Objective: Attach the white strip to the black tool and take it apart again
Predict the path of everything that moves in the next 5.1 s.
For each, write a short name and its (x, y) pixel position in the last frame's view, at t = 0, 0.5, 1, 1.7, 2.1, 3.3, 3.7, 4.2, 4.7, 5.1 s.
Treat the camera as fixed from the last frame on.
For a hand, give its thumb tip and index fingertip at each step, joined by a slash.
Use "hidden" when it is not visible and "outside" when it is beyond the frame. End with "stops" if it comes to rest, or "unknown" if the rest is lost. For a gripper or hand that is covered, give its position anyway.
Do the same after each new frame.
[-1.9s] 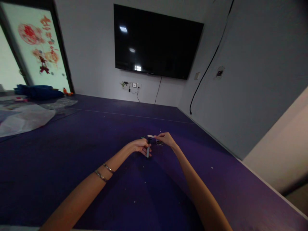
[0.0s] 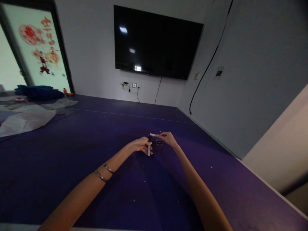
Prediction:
grey and black razor handle: (149, 148) (150, 147) (147, 138) (148, 141) (149, 143) (148, 143) (148, 143) (149, 145) (150, 142) (151, 142)
white strip-like toothbrush: (160, 137) (164, 131) (163, 139) (155, 151) stops
dark razor cartridge: hidden hidden hidden hidden hidden hidden (159, 139) (155, 133) (154, 130) (152, 129)
left hand: (153, 144)/(151, 144) (154, 143)/(152, 142) (152, 134)/(150, 134) (152, 137)/(151, 137) (154, 139)/(152, 139) (153, 139)/(152, 139) (153, 139)/(151, 139) stops
right hand: (156, 135)/(158, 138) (162, 130)/(161, 133) (161, 133)/(161, 138) (155, 146)/(156, 146) (162, 139)/(162, 140) (161, 138)/(159, 138) (160, 141)/(157, 139) (159, 137)/(156, 133) (157, 132)/(153, 128) (157, 132)/(152, 128)

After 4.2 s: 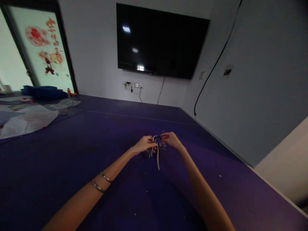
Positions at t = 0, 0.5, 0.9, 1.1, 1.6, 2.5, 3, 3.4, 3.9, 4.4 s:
grey and black razor handle: (152, 150) (153, 146) (153, 146) (153, 147) (153, 147) (151, 142) (150, 139) (153, 144) (153, 152) (153, 153)
dark razor cartridge: (158, 137) (157, 133) (155, 133) (155, 133) (155, 133) (154, 131) (150, 126) (152, 134) (152, 143) (151, 144)
left hand: (158, 144)/(155, 143) (159, 145)/(153, 143) (159, 144)/(153, 143) (159, 144)/(154, 143) (159, 144)/(155, 147) (157, 138)/(152, 138) (152, 132)/(154, 135) unknown
right hand: (163, 141)/(159, 136) (161, 136)/(156, 131) (160, 136)/(155, 131) (160, 136)/(155, 131) (159, 136)/(154, 132) (158, 132)/(157, 127) (150, 140)/(151, 144) (153, 143)/(155, 148) (152, 151)/(155, 151) (161, 143)/(161, 145)

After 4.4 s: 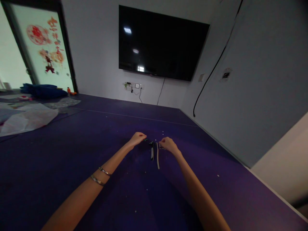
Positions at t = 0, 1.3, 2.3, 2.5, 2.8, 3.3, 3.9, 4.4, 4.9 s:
dark razor cartridge with green edge: hidden (145, 141) (157, 135) (157, 136) (158, 137) (157, 139) (156, 135) (158, 136) (166, 141)
left hand: (147, 137)/(147, 138) (143, 140)/(144, 141) (153, 136)/(155, 136) (153, 137)/(155, 137) (154, 139)/(156, 139) (157, 140)/(157, 140) (155, 135)/(156, 135) (156, 137)/(157, 139) (157, 146)/(158, 141)
right hand: (160, 143)/(161, 145) (171, 145)/(171, 142) (162, 136)/(160, 132) (161, 137)/(159, 133) (161, 136)/(159, 135) (159, 138)/(158, 136) (157, 138)/(157, 136) (159, 137)/(159, 135) (167, 142)/(166, 141)

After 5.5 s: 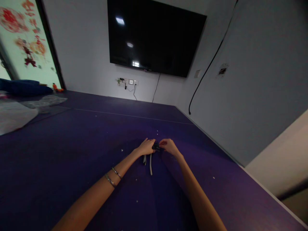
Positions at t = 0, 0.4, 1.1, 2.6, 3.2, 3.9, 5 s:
grey and black razor handle: (145, 158) (145, 158) (145, 158) (145, 155) (142, 151) (146, 149) (193, 160)
dark razor cartridge: hidden hidden hidden hidden (143, 142) (148, 135) (185, 148)
left hand: (155, 151)/(156, 142) (155, 151)/(157, 143) (155, 151)/(157, 144) (148, 156)/(145, 156) (144, 154)/(141, 157) (146, 153)/(144, 155) (153, 159)/(149, 159)
right hand: (160, 146)/(159, 145) (159, 146)/(158, 145) (160, 146)/(157, 146) (164, 145)/(162, 142) (164, 145)/(162, 142) (148, 148)/(148, 145) (191, 157)/(192, 160)

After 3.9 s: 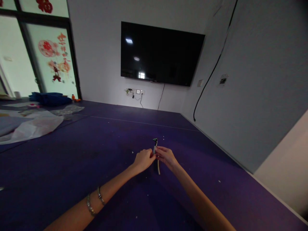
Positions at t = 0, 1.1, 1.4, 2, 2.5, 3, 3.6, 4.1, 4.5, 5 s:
grey and black razor handle: (155, 149) (197, 162) (196, 163) hidden hidden (197, 164) stops
white strip-like toothbrush: (158, 160) (159, 160) (159, 160) (170, 155) (183, 157) (206, 163) (205, 165) stops
clear razor cartridge case: (163, 151) (163, 151) (163, 151) (163, 151) (163, 151) (163, 151) (163, 151) (163, 150) (173, 154) (189, 152)
dark razor cartridge: (155, 139) (191, 153) (190, 154) hidden hidden (190, 154) stops
left hand: (154, 155)/(152, 157) (160, 161)/(157, 162) (159, 160)/(157, 162) (169, 156)/(166, 158) (171, 154)/(167, 158) (163, 153)/(162, 148) (162, 153)/(163, 148) (162, 153)/(164, 147) (172, 158)/(173, 149) (169, 156)/(171, 147)
right hand: (156, 150)/(156, 148) (197, 162)/(198, 164) (198, 163)/(197, 164) (174, 149)/(173, 148) (181, 151)/(180, 152) (203, 160)/(204, 162) (202, 161)/(201, 163) (200, 155)/(200, 157) (181, 162)/(176, 148) (191, 157)/(187, 148)

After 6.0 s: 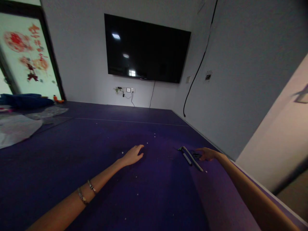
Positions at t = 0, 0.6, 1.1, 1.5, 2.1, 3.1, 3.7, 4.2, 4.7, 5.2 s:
grey and black razor handle: (186, 157) (186, 157) (186, 157) (186, 157) (186, 157) (186, 157) (186, 157) (186, 157) (181, 152) (157, 148)
dark razor cartridge: (180, 149) (180, 149) (180, 149) (180, 149) (180, 149) (180, 149) (180, 149) (179, 149) (176, 144) (152, 141)
left hand: (143, 154)/(144, 148) (122, 150)/(122, 145) (122, 151)/(121, 147) (121, 152)/(121, 148) (120, 153)/(121, 148) (120, 153)/(121, 148) (120, 153)/(122, 148) (120, 153)/(122, 148) (127, 148)/(129, 147) (159, 145)/(159, 152)
right hand: (201, 161)/(194, 151) (184, 149)/(182, 145) (163, 157)/(160, 153) (164, 158)/(161, 154) (164, 158)/(161, 154) (164, 158)/(161, 154) (186, 155)/(185, 155) (189, 159)/(187, 160) (184, 155)/(182, 156) (161, 152)/(160, 152)

